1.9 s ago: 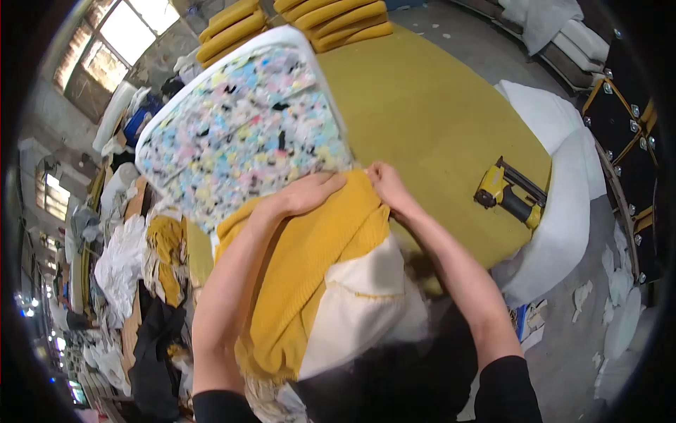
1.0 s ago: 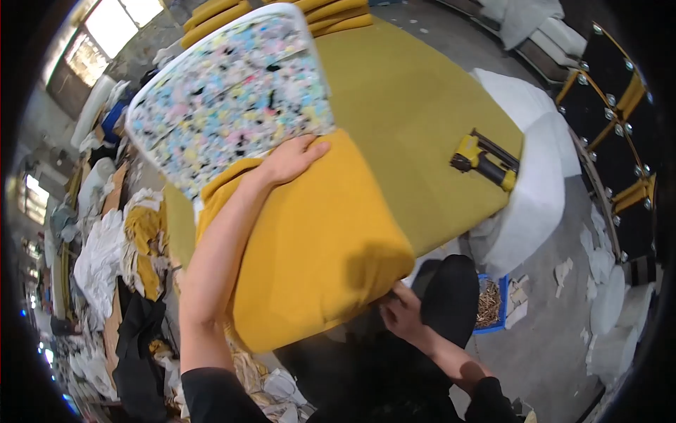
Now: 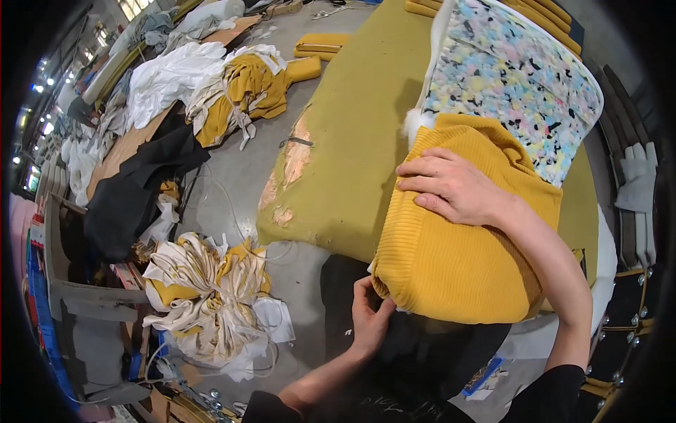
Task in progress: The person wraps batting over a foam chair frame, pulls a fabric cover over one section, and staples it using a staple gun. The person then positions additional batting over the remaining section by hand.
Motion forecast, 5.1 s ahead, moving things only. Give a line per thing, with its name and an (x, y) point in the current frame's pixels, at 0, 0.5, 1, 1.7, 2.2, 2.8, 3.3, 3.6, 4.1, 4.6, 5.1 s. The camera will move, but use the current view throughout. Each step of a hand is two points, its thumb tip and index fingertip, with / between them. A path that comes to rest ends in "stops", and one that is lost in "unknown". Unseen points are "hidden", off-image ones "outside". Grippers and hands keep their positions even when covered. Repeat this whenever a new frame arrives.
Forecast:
foam-padded chair frame: (496, 122) (504, 119) (516, 109) (510, 110) (514, 112) (502, 113) (499, 116) (501, 116) (499, 102) (497, 100) (500, 105)
yellow corduroy cover: (465, 233) (469, 221) (491, 218) (483, 221) (492, 222) (487, 221) (479, 220) (471, 214) stops
left hand: (394, 294)/(378, 276) (375, 266)/(379, 264) (438, 110)/(435, 102) (462, 130)/(456, 120) (495, 164)/(517, 155) (473, 153)/(470, 143) (436, 135)/(437, 129) (390, 120)/(398, 129) (412, 133)/(412, 143) (425, 115)/(421, 123) (412, 122)/(410, 132)
right hand: (418, 199)/(407, 185) (420, 150)/(415, 148) (495, 150)/(503, 132) (470, 192)/(477, 162) (508, 211)/(513, 169) (524, 174)/(519, 165) (527, 169)/(522, 171) (526, 193)/(533, 179) (447, 148)/(446, 121) (444, 151)/(437, 131) (440, 143)/(433, 122)

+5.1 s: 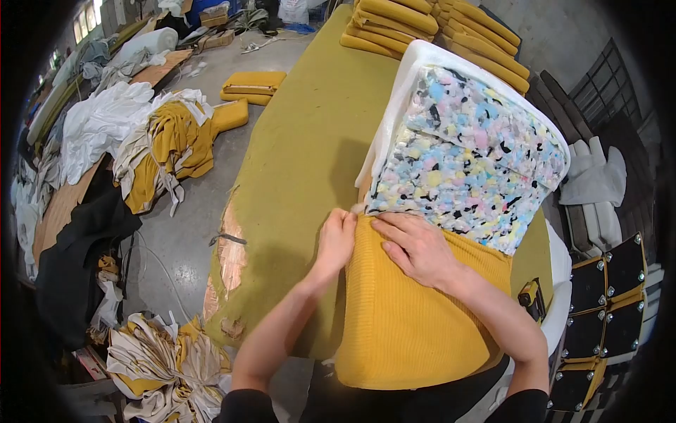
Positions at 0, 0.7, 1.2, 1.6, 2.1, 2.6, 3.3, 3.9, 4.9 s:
foam-padded chair frame: (454, 185) (455, 193) (486, 201) (489, 200) (483, 198) (473, 201) (475, 205) (492, 201) (501, 199)
yellow corduroy cover: (420, 307) (428, 309) (476, 307) (498, 294) (500, 289) (500, 284) (500, 284) (517, 276) (518, 283)
left hand: (352, 208)/(350, 217) (348, 212)/(348, 219) (504, 279)/(515, 257) (495, 284)/(506, 254) (497, 266)/(484, 238) (492, 278)/(477, 254) (492, 280)/(467, 264) (494, 294)/(492, 259) (521, 273)/(515, 256)
right hand: (388, 246)/(379, 222) (494, 276)/(490, 259) (504, 247)/(494, 242) (495, 250)/(489, 248) (485, 243)/(481, 244) (486, 244)/(481, 246) (483, 241)/(482, 246) (502, 238)/(503, 241) (481, 238)/(478, 239)

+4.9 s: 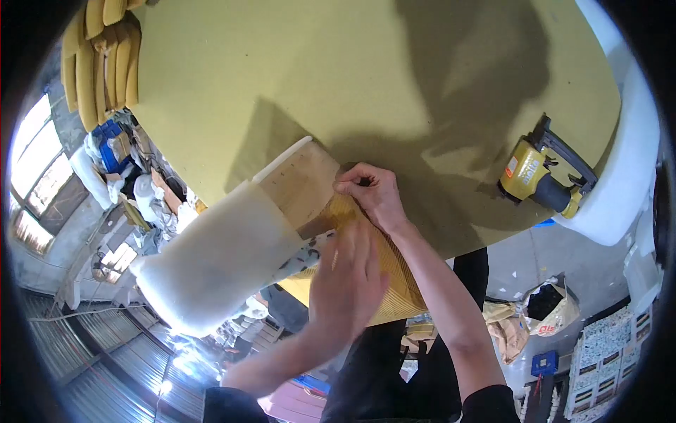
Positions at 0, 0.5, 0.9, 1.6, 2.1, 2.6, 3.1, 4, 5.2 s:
foam-padded chair frame: (264, 243) (277, 237) (279, 240) (273, 239) (268, 244) (263, 258) (279, 231) (242, 273) (241, 264)
yellow corduroy cover: (386, 275) (390, 287) (390, 284) (387, 282) (385, 287) (321, 293) (329, 293) (295, 304) (289, 297)
yellow and black staple gun: (544, 169) (544, 169) (544, 169) (416, 203) (399, 199) (450, 216) (511, 334) (298, 300) hidden
left hand: (378, 272)/(368, 235) (372, 240)/(360, 198) (374, 242)/(359, 200) (373, 240)/(363, 199) (373, 240)/(361, 201) (389, 319)/(391, 290) (314, 322)/(318, 320) (272, 272)/(281, 268) (268, 256)/(270, 254)
right hand: (337, 186)/(341, 183) (389, 186)/(387, 173) (531, 200)/(532, 173) (413, 216)/(404, 197) (394, 212)/(387, 194) (433, 231)/(435, 212) (492, 352)/(509, 325) (305, 324)/(279, 306) (279, 275)/(286, 257)

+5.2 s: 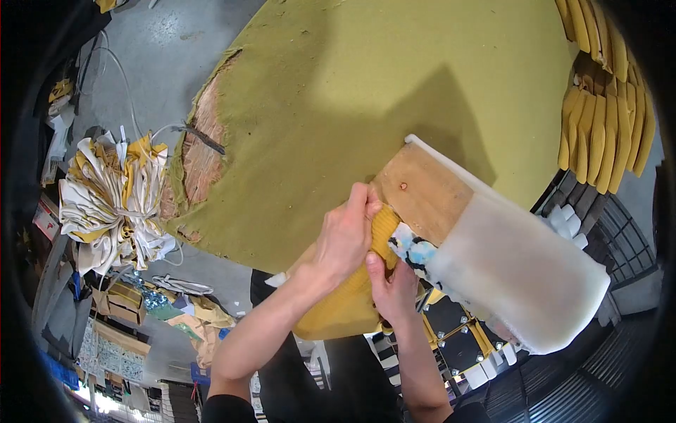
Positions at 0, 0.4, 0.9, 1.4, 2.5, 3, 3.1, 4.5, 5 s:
foam-padded chair frame: (465, 249) (466, 250) (465, 250) (464, 251) (467, 250) (468, 251) (466, 252) (432, 280) (439, 289)
yellow corduroy cover: (343, 296) (344, 280) (343, 282) (340, 278) (341, 279) (341, 279) (340, 280) (356, 289) (356, 288)
yellow and black staple gun: hidden hidden (383, 313) (383, 313) (383, 313) hidden hidden (395, 307) (375, 220)
left hand: (372, 203)/(369, 200) (378, 218)/(372, 220) (388, 220)/(385, 197) (367, 210)/(365, 221) (373, 204)/(366, 211) (377, 210)/(373, 215) (376, 207)/(373, 213) (373, 196)/(367, 195) (364, 196)/(365, 189)
right hand: (368, 255)/(386, 236) (375, 242)/(376, 233) (370, 250)/(378, 236) (360, 242)/(373, 233) (361, 244)/(380, 225) (361, 244)/(375, 229) (362, 243)/(376, 228) (357, 363)/(384, 280) (341, 231)/(357, 195)

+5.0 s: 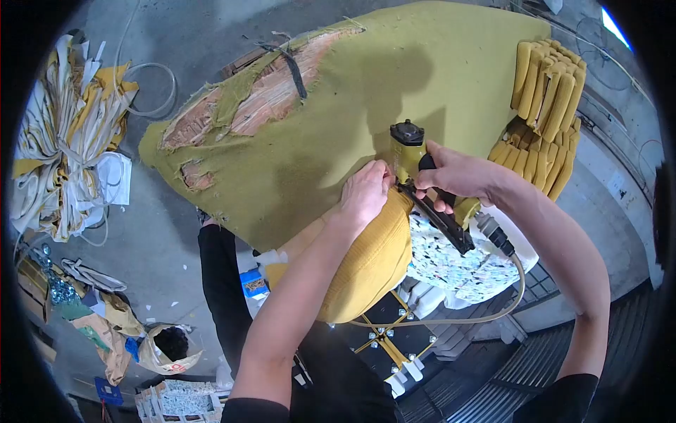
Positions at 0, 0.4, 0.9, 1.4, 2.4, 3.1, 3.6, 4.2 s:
foam-padded chair frame: (444, 249) (440, 252) (437, 253) (433, 259) (425, 265) (414, 256) (413, 253) (422, 249)
yellow corduroy cover: (364, 259) (364, 262) (351, 267) (341, 275) (327, 290) (327, 278) (326, 286) (330, 283)
yellow and black staple gun: (428, 185) (416, 183) (423, 217) (394, 274) (377, 288) stops
left hand: (387, 178)/(385, 174) (382, 179)/(384, 173) (359, 186)/(364, 181) (265, 287)/(271, 283) (274, 285)/(269, 280) (260, 259)/(266, 256) (262, 270)/(266, 268) (270, 262)/(278, 259)
right hand: (418, 185)/(417, 167) (407, 186)/(405, 166) (412, 237)/(406, 189) (383, 291)/(407, 271) (276, 287)/(275, 284) (266, 270)/(262, 263) (265, 280)/(258, 270) (265, 278)/(257, 272)

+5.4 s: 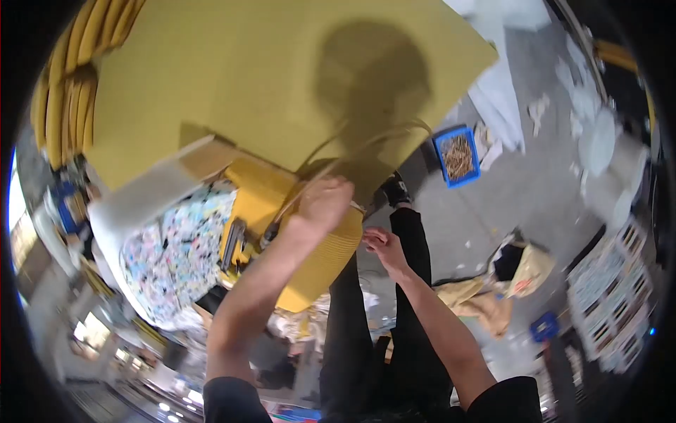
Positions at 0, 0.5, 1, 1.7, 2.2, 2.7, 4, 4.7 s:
foam-padded chair frame: (201, 233) (200, 225) (194, 214) (190, 238) (180, 254) (137, 293) (192, 342) (283, 300)
yellow corduroy cover: (296, 233) (296, 254) (298, 249) (279, 252) (255, 280) (188, 354) outside (242, 369)
yellow and black staple gun: (241, 249) (241, 249) (241, 249) (241, 249) (246, 267) (375, 346) (342, 294) (322, 222)
left hand: (342, 198)/(344, 191) (356, 228)/(350, 222) (352, 217)/(341, 212) (314, 329)/(317, 325) (316, 265)/(324, 256) (249, 339)/(246, 312) (281, 386)/(240, 377) (282, 357)/(247, 348)
right hand: (367, 236)/(363, 231) (349, 241)/(346, 235) (348, 218)/(336, 219) (344, 239)/(342, 230) (258, 278)/(235, 268) (368, 362)/(360, 349) (324, 346)/(321, 329) (303, 315)/(310, 280)

